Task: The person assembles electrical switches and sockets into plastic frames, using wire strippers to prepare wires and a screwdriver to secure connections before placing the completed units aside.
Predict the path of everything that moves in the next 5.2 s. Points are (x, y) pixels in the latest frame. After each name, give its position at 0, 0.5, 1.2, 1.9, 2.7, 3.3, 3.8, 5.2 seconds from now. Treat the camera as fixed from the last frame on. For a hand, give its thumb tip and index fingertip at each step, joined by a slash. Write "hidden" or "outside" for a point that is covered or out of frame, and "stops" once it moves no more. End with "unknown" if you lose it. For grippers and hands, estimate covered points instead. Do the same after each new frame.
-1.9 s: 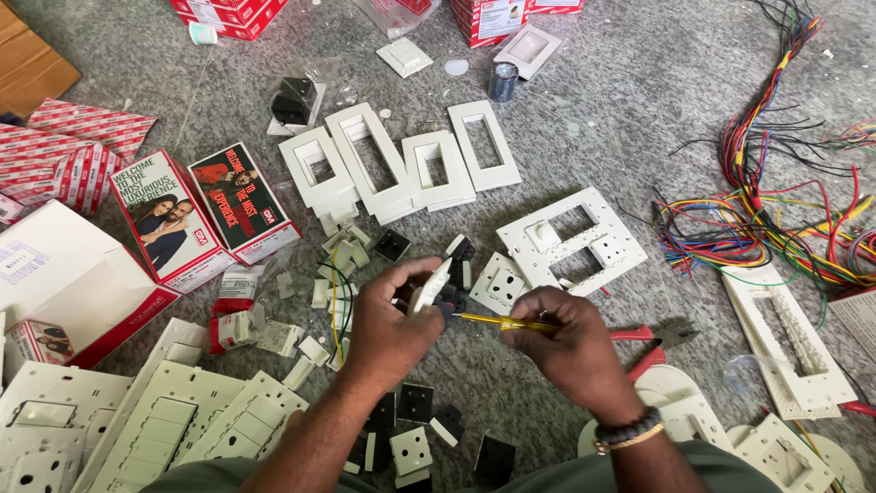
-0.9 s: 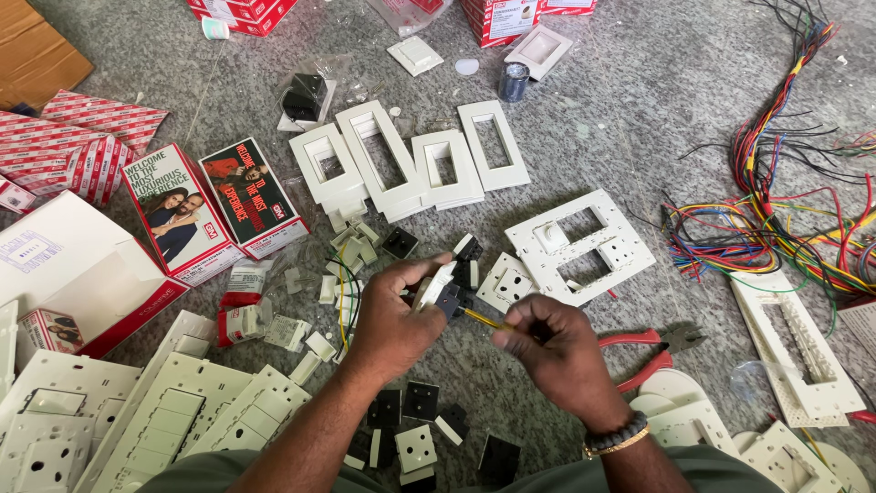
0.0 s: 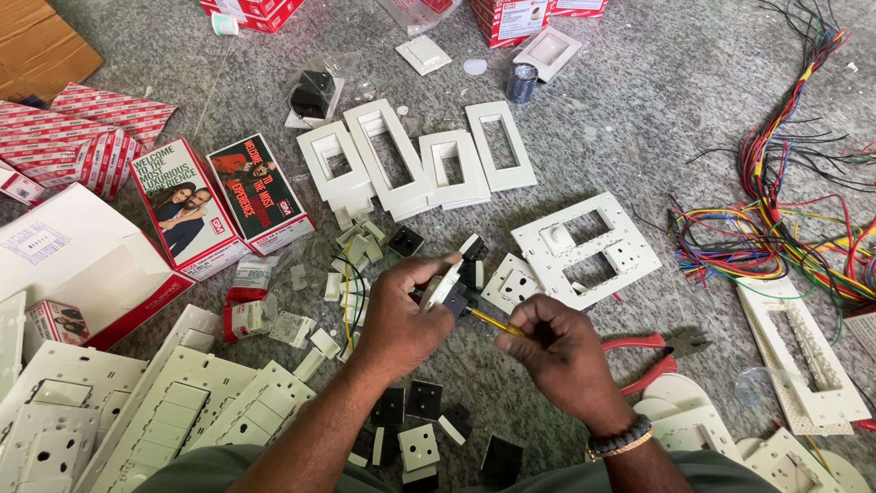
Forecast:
white switch plate with black modules: (446, 289) (445, 290) (443, 292) (445, 292) (450, 291) (435, 280) (511, 348) (481, 351)
yellow screwdriver: (512, 330) (500, 327) (496, 334) (495, 339) (504, 351) (513, 347) hidden hidden
red jumper wire: hidden hidden hidden hidden hidden (459, 275) (512, 313) (495, 324)
left hand: (444, 313)/(457, 260) (445, 314)/(457, 264) (445, 314)/(457, 266) (440, 318)/(460, 270) (435, 315)/(463, 268) (418, 288)/(416, 242) (485, 364)/(503, 301) (488, 330)/(486, 329)
right hand: (500, 340)/(511, 335) (501, 334)/(511, 353) (503, 329)/(506, 361) (498, 332)/(499, 367) (487, 353)/(499, 366) (512, 349)/(523, 325) (520, 312)/(520, 292) (502, 329)/(506, 330)

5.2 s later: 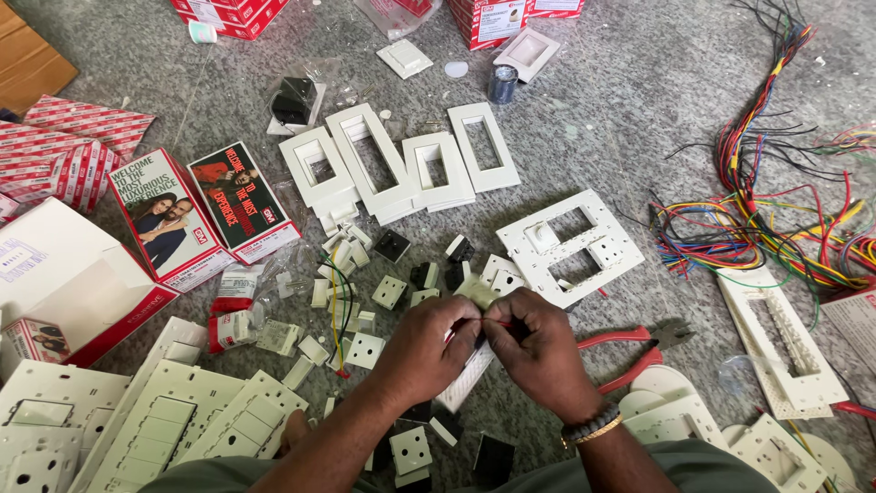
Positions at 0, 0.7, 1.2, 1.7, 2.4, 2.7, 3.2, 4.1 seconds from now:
white switch plate with black modules: (469, 349) (438, 319) (414, 327) (419, 324) (422, 331) (423, 336) (426, 338) (418, 340)
red-handled cutting pliers: (642, 345) (650, 346) (533, 335) (471, 338) (483, 330) (462, 334) (465, 334) (472, 341)
red jumper wire: (482, 322) (462, 287) (437, 276) (444, 284) (441, 284) (441, 290) stops
red wire offcut: hidden (491, 278) (429, 282) (464, 279) (484, 316) stops
left hand: (475, 328)/(473, 327) (444, 300)/(441, 305) (424, 286)/(420, 292) (430, 295)/(426, 300) (436, 292)/(435, 296) (439, 296)/(437, 298) stops
right hand: (489, 327)/(493, 328) (596, 363)/(609, 369) (538, 376)/(523, 347) (495, 407)/(469, 340) (498, 383)/(485, 358) (490, 404)/(460, 356) (489, 400)/(471, 367) (488, 372)/(492, 368)

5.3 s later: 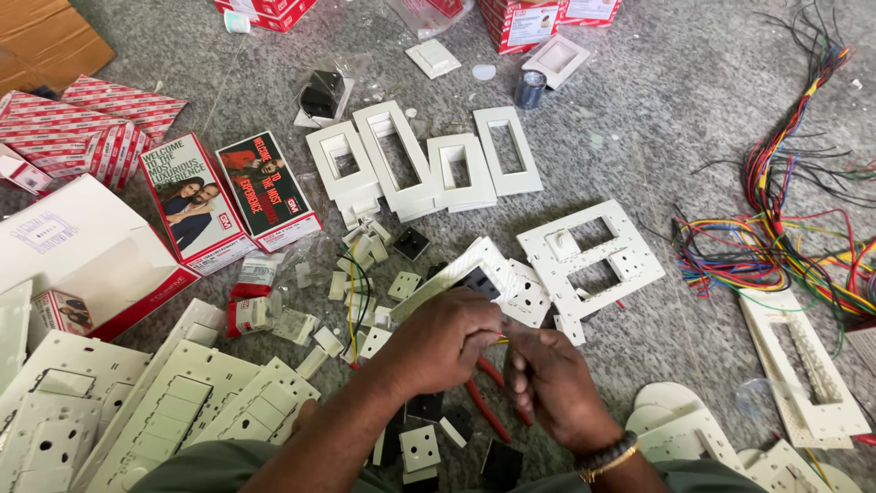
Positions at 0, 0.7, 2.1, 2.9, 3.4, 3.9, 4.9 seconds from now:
white switch plate with black modules: (461, 281) (461, 279) (457, 373) (482, 285) (498, 295) stops
yellow screwdriver: (502, 341) (502, 341) (487, 343) (595, 279) (590, 284) (575, 284) (576, 284)
red jumper wire: hidden (492, 326) (465, 375) (466, 290) (506, 314) stops
left hand: (491, 340)/(482, 341) (494, 333)/(485, 338) (442, 377)/(408, 345) (450, 295)/(473, 249) (478, 318)/(463, 260) (478, 319)/(461, 257) (482, 320)/(472, 259)
right hand: (521, 334)/(523, 363) (528, 323)/(514, 359) (492, 360)/(507, 355) (616, 288)/(641, 254) (604, 288)/(628, 255) (608, 287)/(623, 256) (609, 297)/(610, 260)

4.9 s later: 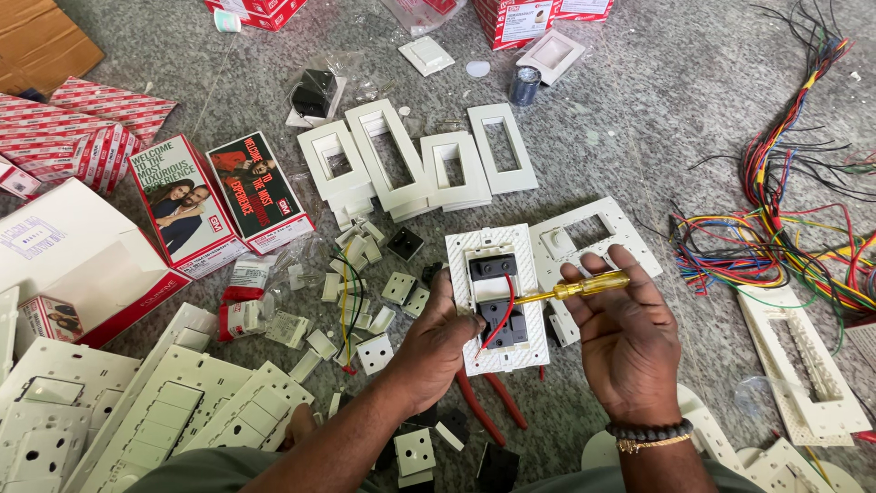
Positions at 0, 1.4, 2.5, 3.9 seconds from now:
white switch plate with black modules: (497, 299) (497, 302) (475, 301) (477, 311)
yellow screwdriver: (576, 288) (573, 290) (551, 346) (542, 337)
red jumper wire: (505, 314) (509, 318) (507, 305) (514, 298)
right hand: (610, 297)/(612, 259) (606, 290)/(612, 256) (517, 361)/(505, 328) (507, 327)/(512, 328)

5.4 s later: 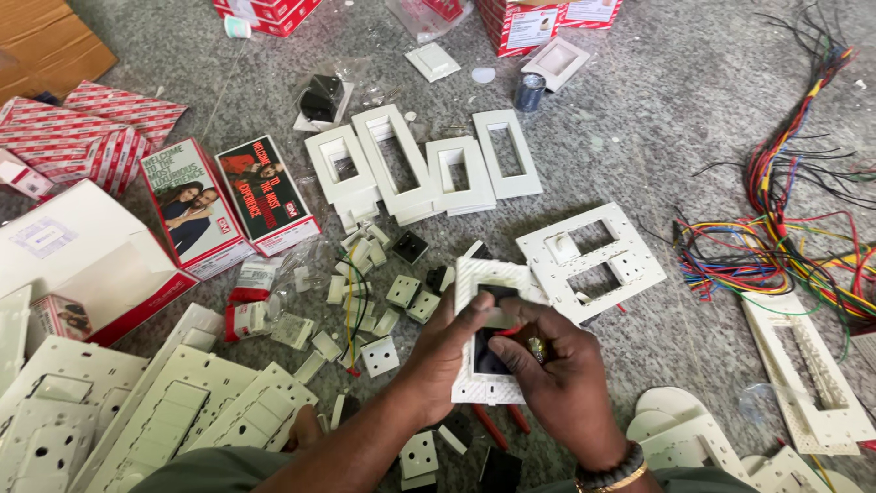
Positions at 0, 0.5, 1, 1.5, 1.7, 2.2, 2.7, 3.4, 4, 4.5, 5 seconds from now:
white switch plate with black modules: (493, 331) (483, 331) (476, 332) (472, 326) (469, 325) (469, 323) (468, 322) (468, 322) (451, 333) (447, 339) (443, 337)
yellow screwdriver: (537, 349) (605, 297) (553, 308) (539, 308) (539, 305) (535, 309) (533, 305) (536, 310) (503, 343) (487, 356) (499, 364)
red jumper wire: (511, 330) (494, 303) hidden hidden hidden hidden hidden (458, 316) (469, 308) (472, 318) (469, 316)
left hand: (487, 304)/(493, 283) (488, 314)/(484, 284) (483, 309)/(478, 281) (466, 300)/(467, 282) (466, 295)/(469, 281) (462, 292)/(467, 282) (465, 292)/(468, 282) (460, 290)/(470, 288) (468, 319)/(456, 280) (468, 330)/(470, 289) (466, 336)/(465, 288)
right hand: (501, 348)/(504, 314) (615, 300)/(644, 277) (565, 305)/(581, 271) (586, 304)/(587, 271) (604, 301)/(586, 268) (578, 292)/(579, 267) (582, 301)/(581, 266) (573, 307)/(581, 272) (513, 350)/(514, 349) (499, 366)/(498, 363) (484, 374)/(502, 373)

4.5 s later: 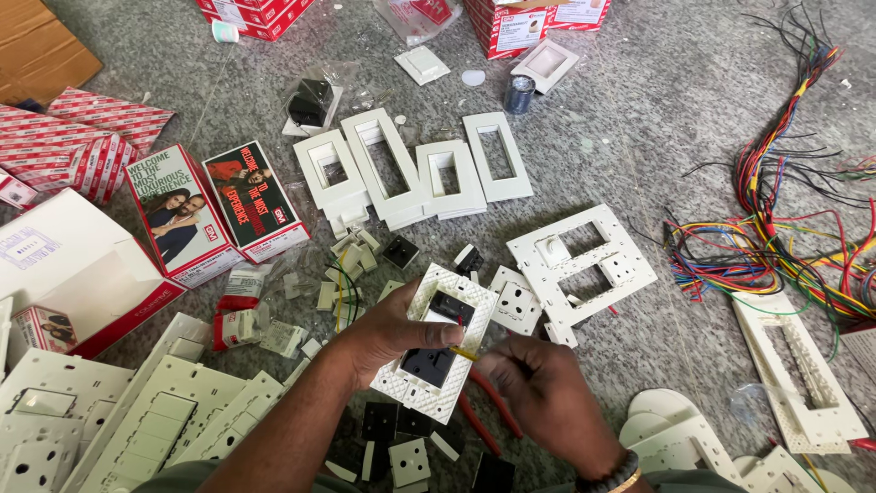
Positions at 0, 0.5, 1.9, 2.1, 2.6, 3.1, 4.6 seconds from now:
white switch plate with black modules: (435, 342) (431, 340) (425, 337) (431, 326) (450, 312) (648, 302) (642, 169)
yellow screwdriver: (476, 359) (488, 367) (484, 366) (530, 330) (512, 338) (698, 310) (640, 313)
red jumper wire: (460, 320) (457, 318) (450, 334) (456, 316) (468, 293) (642, 280) hidden
white switch and socket plate: (246, 418) (246, 418) (246, 418) (246, 418) (246, 418) (246, 418) (235, 395)
left hand: (455, 333)/(458, 291) (453, 340)/(453, 289) (464, 349)/(455, 295) (440, 286)/(441, 276) (475, 315)/(454, 271) (470, 325)/(446, 295) (230, 388)/(237, 374)
right hand: (489, 368)/(488, 365) (473, 377)/(491, 376) (499, 378)/(507, 379) (510, 349)/(509, 347) (498, 346)/(482, 355) (666, 314)/(663, 325) (607, 322)/(599, 320)

